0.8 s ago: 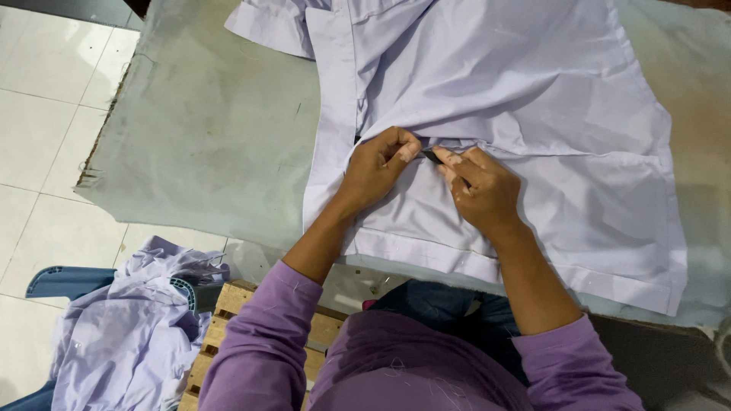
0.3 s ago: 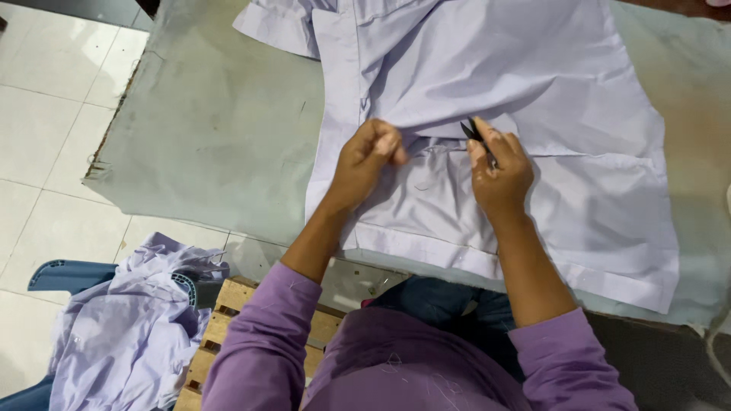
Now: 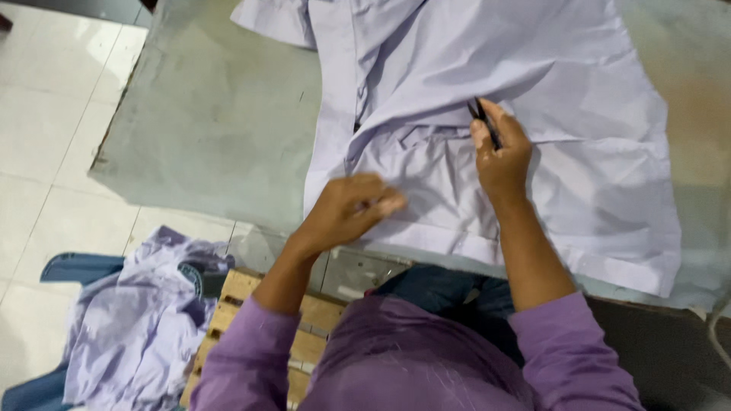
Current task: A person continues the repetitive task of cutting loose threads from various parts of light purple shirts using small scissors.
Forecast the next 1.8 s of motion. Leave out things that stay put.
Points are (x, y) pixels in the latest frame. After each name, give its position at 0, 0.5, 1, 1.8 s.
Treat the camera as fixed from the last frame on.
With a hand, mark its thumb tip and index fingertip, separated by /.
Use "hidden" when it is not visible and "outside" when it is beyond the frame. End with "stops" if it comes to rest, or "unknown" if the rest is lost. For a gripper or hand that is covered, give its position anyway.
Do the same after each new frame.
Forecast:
light purple shirt: (493, 128) (493, 128) (490, 129) (478, 123)
left hand: (397, 204)/(399, 207) (395, 207)/(393, 203) (359, 182)/(359, 167) (320, 132)/(320, 136)

